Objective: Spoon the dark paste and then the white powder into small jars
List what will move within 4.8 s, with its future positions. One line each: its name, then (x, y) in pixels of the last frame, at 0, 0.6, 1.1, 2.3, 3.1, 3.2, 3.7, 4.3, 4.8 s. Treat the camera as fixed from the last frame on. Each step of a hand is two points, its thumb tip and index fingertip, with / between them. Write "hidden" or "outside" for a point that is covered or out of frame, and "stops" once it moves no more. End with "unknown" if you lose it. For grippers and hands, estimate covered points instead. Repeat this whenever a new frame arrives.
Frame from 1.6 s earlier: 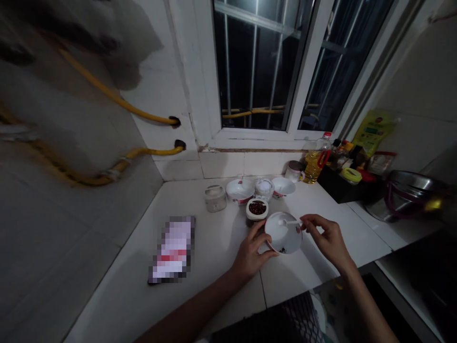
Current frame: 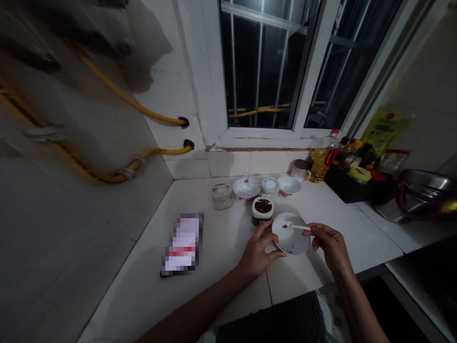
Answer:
small white plastic spoon: (295, 227) (272, 205) (298, 228) hidden (288, 238) stops
left hand: (283, 252)/(279, 244) (283, 251)/(278, 244) (283, 255)/(280, 246) (281, 257)/(279, 246) (258, 213)/(258, 208) (254, 196)/(254, 186) (255, 199)/(262, 195) (250, 216)/(262, 209) (254, 218)/(262, 209)
right hand: (311, 225)/(307, 226) (283, 208)/(275, 204) (314, 232)/(310, 228) (311, 238)/(305, 239) (306, 196)/(301, 199) (290, 191)/(286, 186) (278, 198)/(273, 197) (301, 185)/(300, 186) (293, 187)/(293, 188)

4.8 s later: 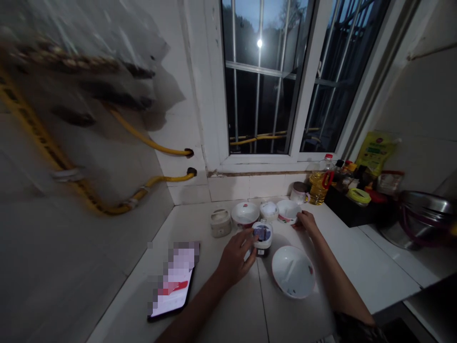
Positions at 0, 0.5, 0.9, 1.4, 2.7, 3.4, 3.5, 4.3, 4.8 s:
flip-lid jar of dark paste: (261, 238) (262, 238) (263, 238) (262, 237) (263, 238) (265, 235) (266, 236) (212, 213) (196, 214)
white bowl with red pattern: (245, 214) (245, 214) (245, 214) (245, 214) (245, 214) (260, 211) (262, 211) (270, 210) (270, 210)
clear jar of white powder: (268, 211) (268, 211) (268, 211) (266, 209) (295, 214) stops
white bowl with red pattern: (288, 212) (314, 213) stops
left hand: (252, 247)/(260, 237) (257, 247)/(260, 237) (259, 248)/(261, 238) (258, 249)/(260, 237) (261, 248)/(265, 224) (268, 251)/(266, 222) (268, 252)/(265, 222) (216, 224)/(209, 199) (203, 216)/(191, 197)
right hand: (293, 211)/(293, 211) (319, 211)/(319, 211) (323, 207)/(328, 204) (260, 216)/(265, 199) (272, 204)/(275, 194) unknown

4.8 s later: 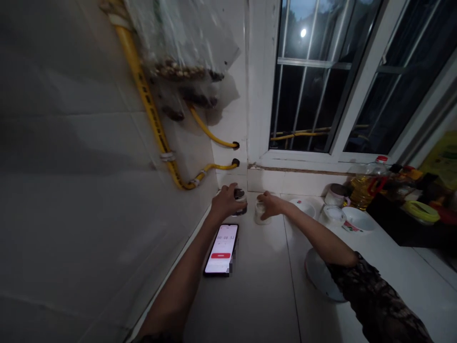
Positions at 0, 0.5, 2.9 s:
flip-lid jar of dark paste: (239, 200) (254, 207) (256, 210)
pale translucent lidded jar: (261, 212) (276, 212) (279, 213)
left hand: (245, 204)/(236, 185) (259, 212)/(253, 194) (315, 269)/(313, 253)
right hand: (263, 222)/(257, 201) (277, 221)/(271, 200) unknown

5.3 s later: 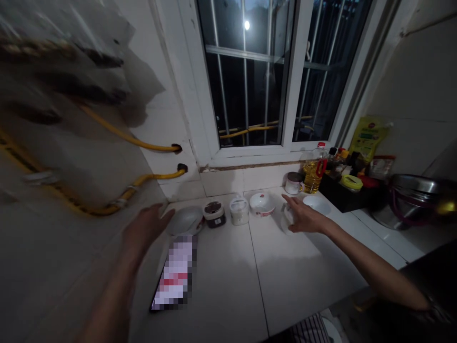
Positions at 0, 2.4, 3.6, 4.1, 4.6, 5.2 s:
wide white bowl: (186, 222) (186, 222) (186, 222) (185, 222) (190, 219) (224, 213)
flip-lid jar of dark paste: (214, 214) (214, 214) (244, 211) (248, 209) stops
pale translucent lidded jar: (239, 211) (268, 206) stops
white bowl with red pattern: (262, 204) (286, 200) stops
left hand: (172, 209)/(163, 206) (267, 206)/(264, 200) (243, 218)/(243, 194) (204, 225)/(200, 197) (197, 231)/(195, 201) (231, 226)/(225, 197)
right hand: (292, 228)/(282, 195) (286, 205)/(286, 207) (293, 219)/(296, 216) (293, 219)/(295, 216) (294, 217)/(297, 213) (299, 219)/(299, 215)

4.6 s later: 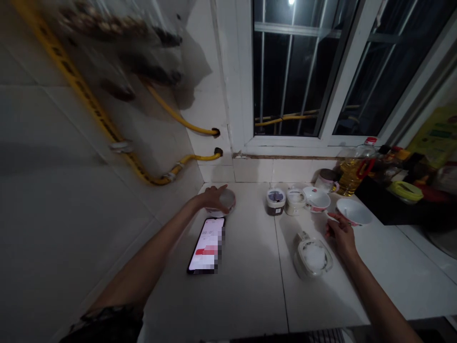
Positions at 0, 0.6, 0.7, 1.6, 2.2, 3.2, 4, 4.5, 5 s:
wide white bowl: (221, 201) (251, 201) (252, 200) (248, 203) stops
clear jar of white powder: (313, 257) (313, 257) (313, 257) (313, 257) (311, 258) (311, 260) (294, 255) (267, 234) (264, 227)
white bowl with red pattern: (353, 212) (353, 212) (353, 212) (353, 214) (350, 226) (328, 239) (312, 239) (299, 248) (299, 248)
small white plastic spoon: (348, 211) (348, 211) (348, 211) (347, 213) (343, 224) (323, 237) (308, 238) (294, 236) (303, 217)
left hand: (227, 213)/(226, 185) (256, 214)/(253, 185) (258, 214)/(253, 186) (286, 223)/(287, 211) (304, 282)/(297, 227) (314, 239)/(303, 243) (286, 237)/(273, 248) (253, 222)/(246, 235) (251, 216)/(246, 230)
right hand: (325, 219)/(327, 215) (329, 222)/(330, 217) (328, 222)/(330, 217) (360, 219)/(356, 221) (360, 239)/(360, 236) (341, 250)/(336, 252) (323, 248)/(320, 251) (312, 234)/(307, 234) (298, 230)/(301, 239)

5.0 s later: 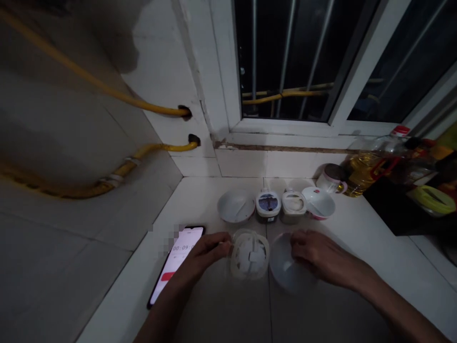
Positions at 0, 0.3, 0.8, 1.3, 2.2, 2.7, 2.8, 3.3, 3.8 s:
clear jar of white powder: (250, 255) (252, 265) (273, 276) (289, 263) (290, 234) (300, 248) (302, 252) (311, 254) (308, 254)
small white plastic spoon: (304, 238) (313, 224) (334, 220) (330, 237) (330, 267) (333, 281) (331, 282) (327, 279) (327, 279)
left hand: (232, 243)/(226, 258) (237, 249)/(226, 262) (260, 237)/(240, 243) (291, 231)/(272, 234) (313, 256)/(310, 249) unknown
right hand: (296, 254)/(299, 267) (313, 235)/(314, 239) (338, 233)/(333, 237) (334, 248)/(328, 254) (336, 276)/(328, 283) (335, 292)/(325, 298) (337, 293)/(325, 299) (329, 288)/(318, 292) (329, 286)/(316, 291)

